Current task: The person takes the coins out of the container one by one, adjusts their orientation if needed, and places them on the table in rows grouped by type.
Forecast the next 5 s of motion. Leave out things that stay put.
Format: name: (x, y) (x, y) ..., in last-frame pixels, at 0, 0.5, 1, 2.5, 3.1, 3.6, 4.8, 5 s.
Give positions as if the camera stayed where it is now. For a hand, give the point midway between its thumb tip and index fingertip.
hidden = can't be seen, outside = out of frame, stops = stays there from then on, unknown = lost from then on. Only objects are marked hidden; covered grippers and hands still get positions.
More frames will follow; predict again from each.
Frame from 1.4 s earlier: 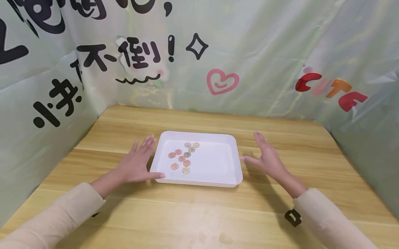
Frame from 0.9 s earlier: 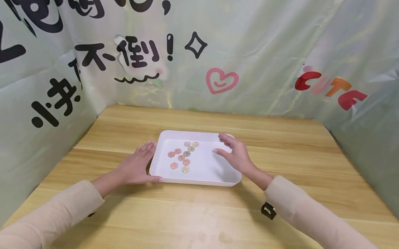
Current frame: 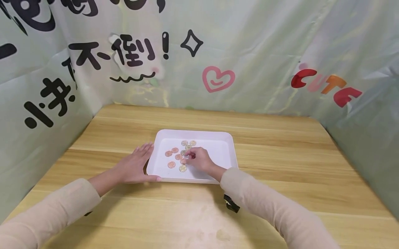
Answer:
copper coin: (183, 161) (185, 160) (188, 159) (243, 148) (246, 153) stops
right hand: (187, 160) (188, 161) (193, 158) (250, 149) (253, 153) (249, 144) (186, 166) (185, 168)

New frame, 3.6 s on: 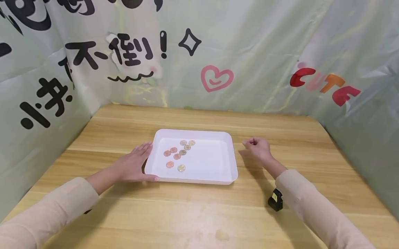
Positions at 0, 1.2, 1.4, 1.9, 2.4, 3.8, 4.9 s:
gold coin: (181, 168) (181, 168) (181, 168) (182, 168) (183, 166) (235, 152) (247, 167)
right hand: (248, 143) (185, 166) (184, 168) (184, 169) (188, 165) (242, 154) (254, 168)

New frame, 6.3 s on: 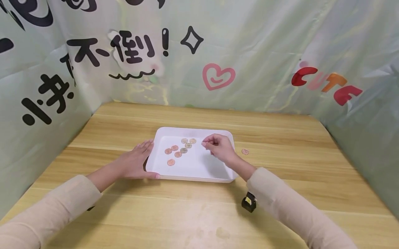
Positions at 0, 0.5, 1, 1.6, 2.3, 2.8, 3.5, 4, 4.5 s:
copper coin: (171, 163) (171, 163) (171, 163) (171, 162) (183, 156) (205, 148) (233, 143) (253, 147) (259, 152)
right hand: (206, 144) (179, 153) (172, 162) (174, 164) (189, 155) (210, 149) (240, 144) (260, 148) (265, 152)

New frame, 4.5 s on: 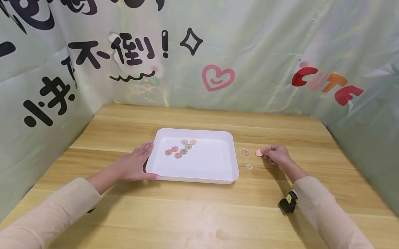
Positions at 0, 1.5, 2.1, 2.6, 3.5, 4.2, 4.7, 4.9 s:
right hand: (266, 153) (248, 139) (223, 136) (199, 140) (186, 151) (186, 152) (189, 152) (193, 151)

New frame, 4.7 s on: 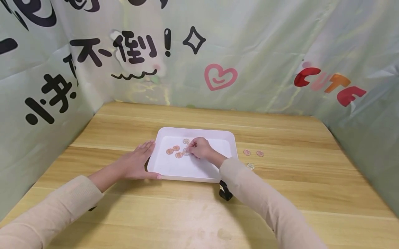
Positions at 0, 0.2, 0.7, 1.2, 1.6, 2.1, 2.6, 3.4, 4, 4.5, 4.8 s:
gold coin: (186, 151) (190, 150) (201, 148) (217, 145) (230, 148) (251, 152) (263, 164) (265, 168) stops
right hand: (191, 151) (195, 151) (206, 149) (222, 146) (236, 148) (257, 153) (268, 166) (272, 170) (268, 156) (249, 147) (238, 145)

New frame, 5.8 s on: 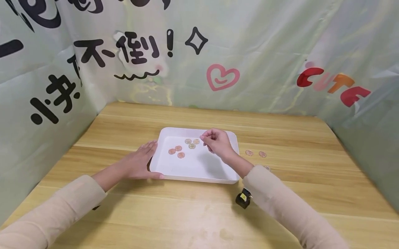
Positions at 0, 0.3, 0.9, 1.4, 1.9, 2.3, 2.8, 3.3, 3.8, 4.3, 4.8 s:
copper coin: (181, 155) (181, 155) (181, 155) (181, 155) (181, 155) (181, 155) (186, 151) (199, 150) (215, 147) (231, 147) (246, 148)
right hand: (204, 139) (191, 140) (182, 150) (183, 154) (183, 155) (186, 155) (191, 150) (204, 150) (220, 147) (236, 147) (253, 149)

